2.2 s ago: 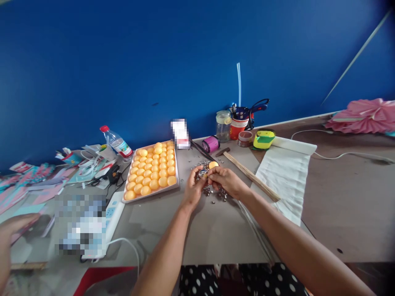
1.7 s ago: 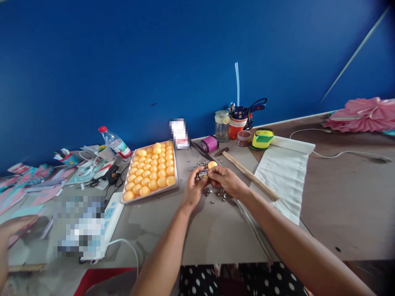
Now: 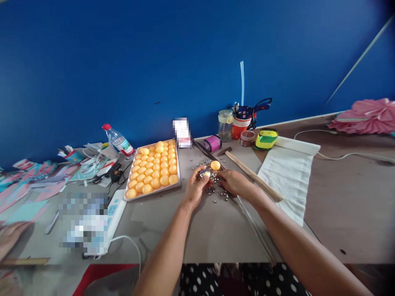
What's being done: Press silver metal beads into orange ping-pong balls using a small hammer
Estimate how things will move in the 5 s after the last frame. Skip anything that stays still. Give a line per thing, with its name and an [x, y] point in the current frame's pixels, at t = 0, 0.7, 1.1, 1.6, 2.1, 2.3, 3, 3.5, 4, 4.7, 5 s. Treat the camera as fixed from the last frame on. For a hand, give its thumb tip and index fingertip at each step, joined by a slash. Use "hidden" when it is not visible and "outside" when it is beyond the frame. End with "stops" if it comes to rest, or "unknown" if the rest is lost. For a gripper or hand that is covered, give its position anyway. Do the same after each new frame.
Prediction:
right hand: [221, 183]/[217, 181] [220, 185]/[217, 182] [220, 177]/[217, 179] [217, 175]/[216, 174] [216, 174]/[215, 171] [214, 174]/[216, 174] [212, 177]/[215, 177] [211, 178]/[216, 177] [211, 176]/[217, 176] [217, 183]/[215, 183] [218, 180]/[215, 181]

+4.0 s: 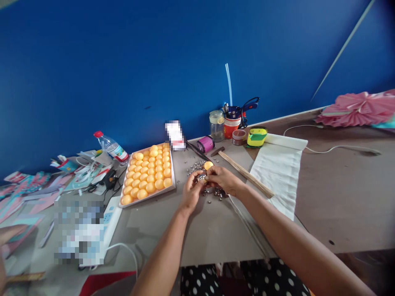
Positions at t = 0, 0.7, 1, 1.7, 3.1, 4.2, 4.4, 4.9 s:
silver-studded orange ping-pong ball: [201, 178] [196, 178] [195, 177] [192, 176] [197, 178] [200, 180] [198, 178] [191, 177]
left hand: [203, 179]/[202, 173] [197, 176]/[194, 172] [196, 176]/[194, 172] [191, 174]/[190, 171] [197, 178]/[198, 172] [203, 181]/[203, 174] [199, 177]/[199, 171] [190, 173]/[189, 172]
right hand: [203, 177]/[209, 177] [211, 183]/[209, 184] [211, 181]/[209, 182] [207, 186]/[206, 183] [202, 177]/[204, 177] [203, 181]/[207, 179] [205, 174]/[207, 174] [204, 185]/[202, 182]

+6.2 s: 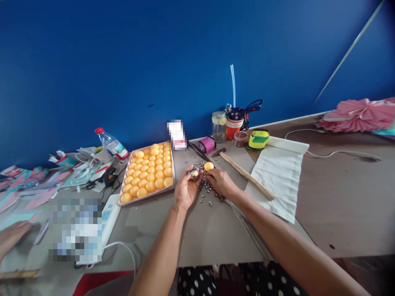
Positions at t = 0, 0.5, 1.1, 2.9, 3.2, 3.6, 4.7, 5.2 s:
silver-studded orange ping-pong ball: [194, 173] [193, 173] [194, 173] [201, 177] [195, 176] [194, 177] [198, 176] [199, 176]
left hand: [192, 174]/[192, 167] [192, 175]/[191, 167] [194, 175]/[194, 167] [202, 179]/[200, 171] [193, 173]/[193, 170] [195, 174]/[193, 172] [198, 175]/[197, 169] [200, 177]/[199, 170]
right hand: [208, 177]/[207, 181] [213, 177]/[204, 177] [211, 174]/[206, 172] [204, 176]/[211, 178] [208, 178]/[209, 179] stops

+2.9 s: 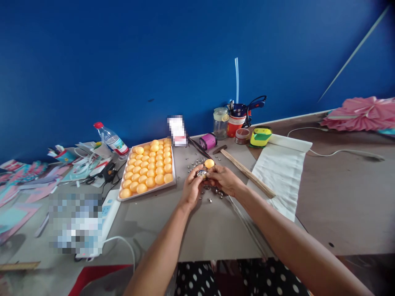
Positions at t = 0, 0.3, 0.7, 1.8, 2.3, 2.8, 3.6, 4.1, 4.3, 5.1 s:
silver-studded orange ping-pong ball: [201, 173] [195, 172] [194, 173] [198, 172] [199, 173] [200, 173] [193, 170] [193, 169] [193, 169] [198, 171]
left hand: [202, 176]/[200, 167] [193, 169]/[194, 166] [195, 170]/[193, 168] [198, 172]/[197, 165] [200, 173]/[199, 166] [200, 172]/[199, 167] [193, 168]/[192, 165] [193, 169]/[191, 165] [193, 169]/[191, 165] [199, 172]/[196, 167]
right hand: [205, 173]/[211, 174] [209, 174]/[209, 175] [208, 181]/[208, 179] [204, 174]/[204, 176] [204, 176]/[207, 177] [204, 174]/[208, 176] [206, 178]/[207, 179] [206, 176]/[206, 179] [210, 173]/[210, 175] [203, 174]/[205, 174]

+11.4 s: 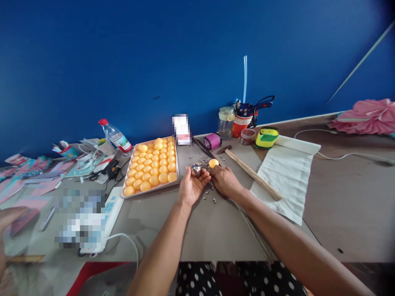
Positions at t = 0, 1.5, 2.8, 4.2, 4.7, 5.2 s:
left hand: [190, 165]/[199, 165] [204, 173]/[202, 163] [207, 174]/[204, 167] [204, 170]/[202, 166] [210, 175]/[203, 163] [196, 168]/[195, 167]
right hand: [211, 176]/[211, 179] [213, 167]/[210, 170] [209, 174]/[213, 174] [216, 165]/[217, 170] [213, 168]/[212, 171] [211, 171]/[210, 172]

